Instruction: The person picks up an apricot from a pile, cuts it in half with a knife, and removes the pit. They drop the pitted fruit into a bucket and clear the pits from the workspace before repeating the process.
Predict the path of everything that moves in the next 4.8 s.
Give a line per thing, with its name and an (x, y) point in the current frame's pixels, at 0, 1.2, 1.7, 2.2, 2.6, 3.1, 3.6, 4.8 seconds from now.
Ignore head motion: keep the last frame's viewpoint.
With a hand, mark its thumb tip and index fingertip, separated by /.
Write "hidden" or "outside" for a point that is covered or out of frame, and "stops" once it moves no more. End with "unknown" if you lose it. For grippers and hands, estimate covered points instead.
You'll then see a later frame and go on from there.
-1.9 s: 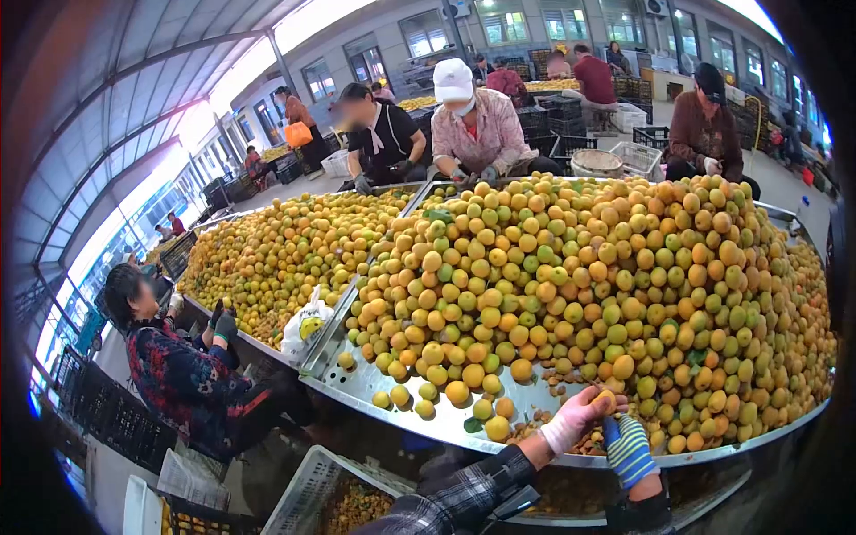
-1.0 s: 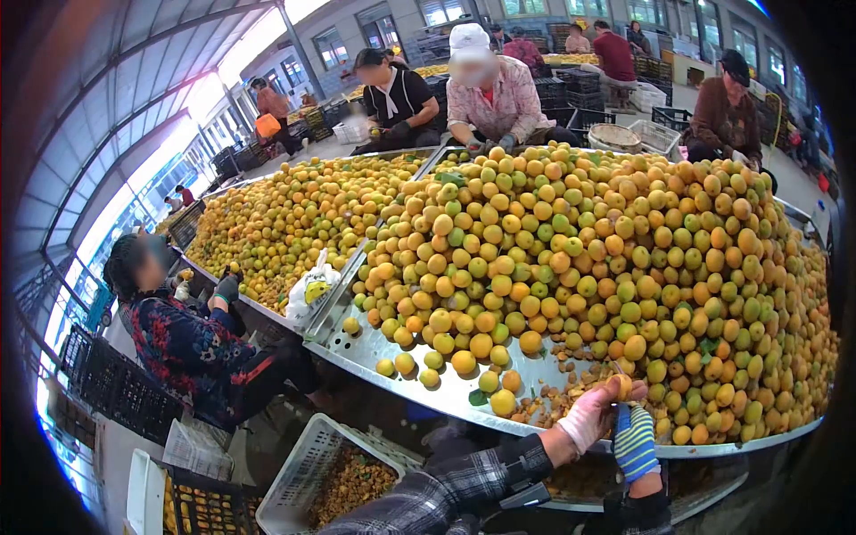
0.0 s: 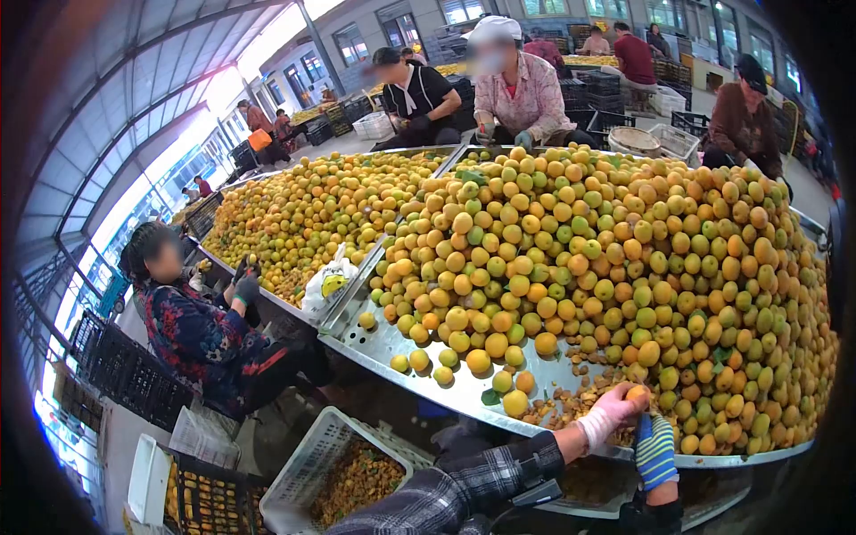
curved knife with red handle: (642, 415) (628, 395) (659, 411) (652, 422) (651, 405) (632, 404) (705, 394) (711, 384)
orange apricot: (638, 397) (628, 397) (621, 379) (635, 401) (627, 400) (612, 397) (627, 432) (629, 417)
left hand: (646, 394)/(643, 396) (640, 391)/(631, 391) (616, 371)/(622, 366) (634, 412)/(637, 403) (613, 378)/(619, 370) (605, 372)/(621, 379) (626, 390)/(638, 414) (630, 376)/(643, 401)
right hand: (644, 416)/(638, 422) (623, 416)/(623, 422) (641, 417)/(649, 411) (638, 425)/(648, 409) (641, 408)/(645, 393) (623, 407)/(634, 388) (694, 381)/(682, 387) (710, 367)/(694, 389)

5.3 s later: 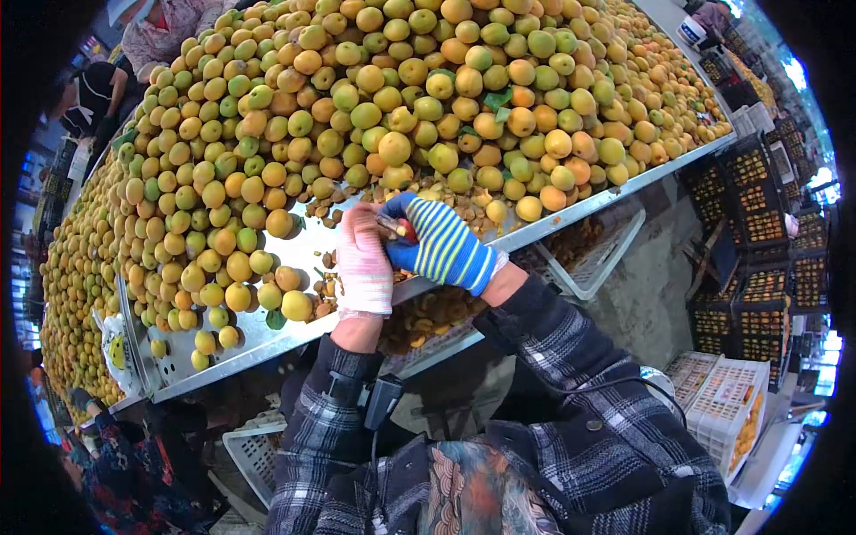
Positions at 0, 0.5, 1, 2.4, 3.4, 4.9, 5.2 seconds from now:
curved knife with red handle: (391, 226) (433, 153) (409, 106) (640, 239) (386, 192) (391, 211) (385, 213)
yellow-green apricot: (395, 148) (395, 148) (395, 148) (395, 148) (386, 199) (372, 218) (363, 210)
left hand: (360, 208)/(377, 209) (468, 323)/(456, 317) (469, 342)/(446, 330) (473, 347)/(461, 327) (377, 210)/(373, 200) (344, 207)/(366, 198) (323, 204)/(358, 185)
right hand: (382, 245)/(386, 215) (412, 175)/(420, 145) (406, 122)/(414, 101) (632, 259)/(638, 252) (381, 226)/(398, 191) (397, 210)/(396, 231) (386, 230)/(385, 231)

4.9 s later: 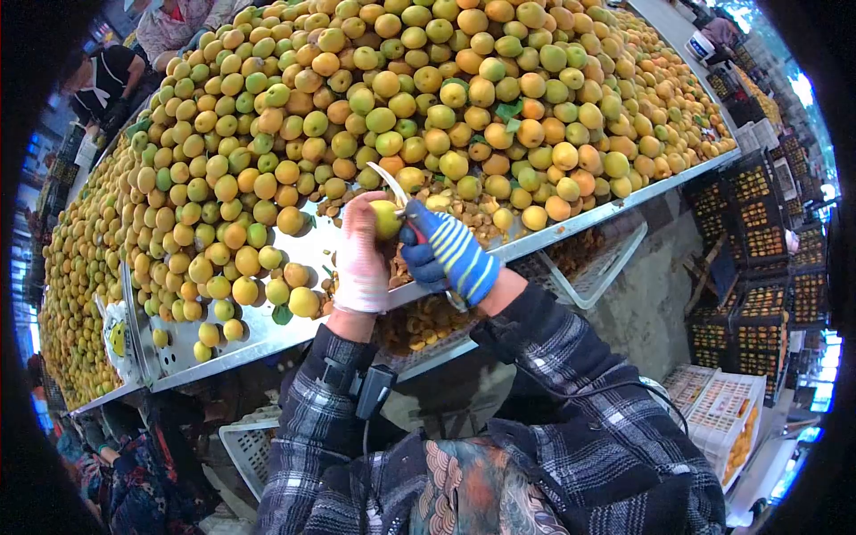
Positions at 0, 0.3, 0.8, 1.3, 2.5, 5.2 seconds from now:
yellow-green apricot: (383, 219) (374, 210) (380, 215) (372, 204) (376, 210) hidden
left hand: (360, 205)/(381, 198) (341, 201)/(374, 185) (367, 200)/(372, 185) (372, 208)/(387, 189) (359, 196)/(396, 193) unknown
right hand: (410, 211)/(408, 231) (400, 229)/(398, 231) (401, 236)/(420, 234) (411, 229)/(424, 220) (404, 236)/(421, 223) unknown

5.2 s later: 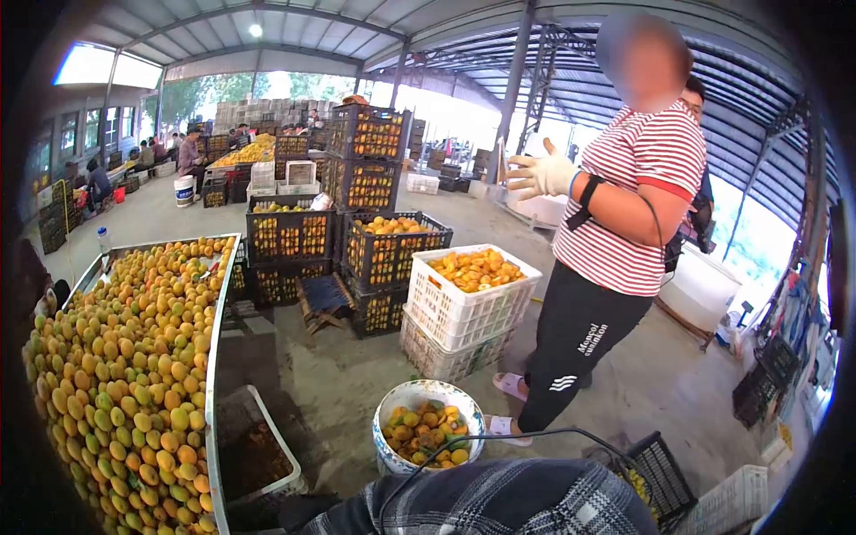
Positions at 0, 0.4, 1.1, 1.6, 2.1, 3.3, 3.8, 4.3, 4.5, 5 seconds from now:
curved knife with red handle: hidden hidden outside outside outside outside outside (149, 522) outside (153, 501)

